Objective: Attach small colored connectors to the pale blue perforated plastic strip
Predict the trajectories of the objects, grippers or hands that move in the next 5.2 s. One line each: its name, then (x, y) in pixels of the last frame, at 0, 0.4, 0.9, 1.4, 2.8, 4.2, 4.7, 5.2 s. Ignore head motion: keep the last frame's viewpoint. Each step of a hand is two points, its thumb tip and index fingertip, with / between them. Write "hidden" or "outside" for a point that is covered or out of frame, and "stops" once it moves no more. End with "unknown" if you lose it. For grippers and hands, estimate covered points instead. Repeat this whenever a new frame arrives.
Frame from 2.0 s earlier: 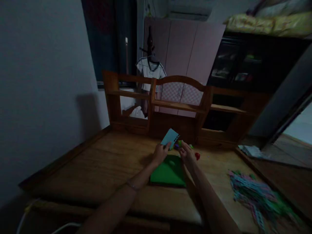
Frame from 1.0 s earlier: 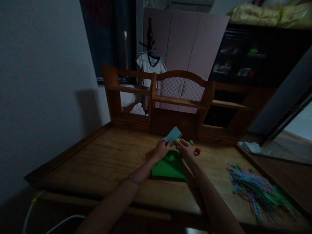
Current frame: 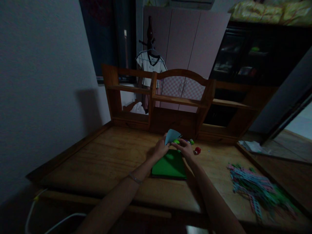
small green craft punch: (176, 142) (176, 143) (176, 144) (176, 143) (178, 143) (180, 140) (184, 139) (188, 139)
left hand: (170, 143)/(169, 135) (170, 143)/(169, 134) (170, 144)/(170, 134) (170, 144)/(170, 134) (174, 144)/(173, 134) (168, 136)/(168, 138) (169, 136)/(169, 142) (169, 137)/(168, 143)
right hand: (175, 144)/(175, 143) (174, 145)/(176, 145) (173, 146)/(175, 146) (173, 146)/(174, 144) (176, 143)/(179, 146) (184, 137)/(179, 139) (190, 136)/(180, 139) (192, 136)/(185, 140)

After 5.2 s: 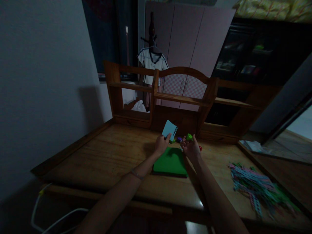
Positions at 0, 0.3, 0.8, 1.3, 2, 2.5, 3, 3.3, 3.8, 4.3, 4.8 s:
pale blue perforated sheet: (170, 129) (170, 130) (169, 129) (169, 129) (171, 130) (173, 131) (173, 131) (175, 133) (176, 134) stops
small green craft punch: (189, 137) (184, 138) (187, 139) (195, 139) (184, 136) (178, 140) stops
right hand: (194, 134)/(187, 138) (186, 136)/(182, 138) (185, 137)/(185, 141) (197, 134)/(189, 137) (185, 136)/(183, 136) (183, 137)/(179, 140) (181, 138)/(177, 140) (177, 141)/(176, 141) (176, 142)/(178, 145) (176, 142)/(176, 143) (177, 142)/(176, 142)

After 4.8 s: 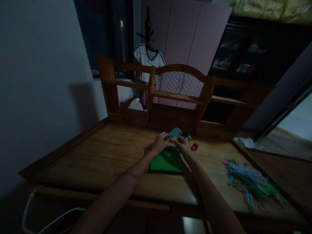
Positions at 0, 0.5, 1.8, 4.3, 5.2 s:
pale blue perforated sheet: (174, 133) (174, 132) (172, 132) (158, 126) (152, 126)
small green craft punch: (175, 139) (175, 140) (187, 136) (173, 142) (172, 142)
left hand: (171, 138)/(171, 138) (172, 138)/(172, 138) (170, 135)/(170, 137) (160, 129)/(162, 137) (154, 129)/(158, 136)
right hand: (174, 140)/(173, 140) (175, 140)/(175, 141) (190, 133)/(184, 134) (174, 143)/(172, 139) (186, 133)/(187, 131)

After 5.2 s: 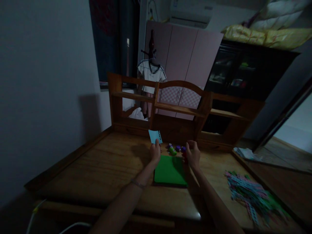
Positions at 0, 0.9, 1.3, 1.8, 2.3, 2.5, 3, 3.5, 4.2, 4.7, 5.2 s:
pale blue perforated sheet: (156, 136) (161, 136) (164, 137) (167, 137) (173, 140) (174, 139) (174, 140) (174, 139) (175, 141) (177, 141) (178, 142)
small purple craft punch: (170, 146) (181, 139) (187, 136) (189, 146) (186, 148) (186, 144) (181, 149) stops
left hand: (158, 140)/(161, 147) (163, 139)/(166, 147) (166, 140)/(167, 149) (169, 142)/(171, 150) (174, 146)/(173, 153) (175, 146)/(172, 154) (175, 146)/(172, 153) (175, 146)/(172, 153) (176, 147)/(174, 152) (176, 149)/(173, 154) (176, 147)/(175, 152)
right hand: (188, 144)/(189, 142) (171, 144)/(171, 144) (191, 137)/(189, 136) (192, 144)/(188, 142) (188, 148)/(187, 144) (188, 147)/(186, 143) (184, 149)/(182, 148) (184, 148)/(181, 148) (181, 151)/(179, 148) (180, 153)/(179, 153) (179, 153)/(179, 152)

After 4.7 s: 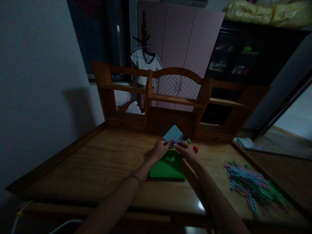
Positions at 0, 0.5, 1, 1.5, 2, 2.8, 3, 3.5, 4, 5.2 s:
small purple craft punch: (175, 142) (175, 143) (175, 144) (175, 144) (175, 145) (176, 145) (176, 146) (176, 145) (177, 145) (184, 141)
right hand: (176, 146)/(176, 146) (175, 146)/(175, 145) (175, 146)/(175, 144) (175, 147)/(175, 146) (174, 147)/(174, 146) (173, 149)/(173, 143) (174, 149)/(173, 144) (174, 148)/(174, 145) (174, 147)/(175, 146) (188, 138)/(179, 141)

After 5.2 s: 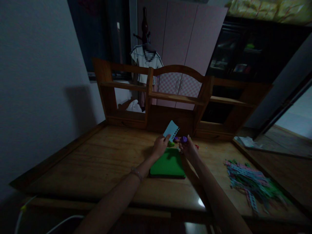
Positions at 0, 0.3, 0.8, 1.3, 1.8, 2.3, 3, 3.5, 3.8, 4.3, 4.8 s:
pale blue perforated sheet: (171, 131) (171, 131) (171, 131) (171, 130) (169, 131) (169, 132) (171, 133) (172, 132) (176, 133) stops
small purple craft punch: (184, 139) (185, 140) (184, 140) (184, 139) (183, 138) (183, 138) (179, 140) stops

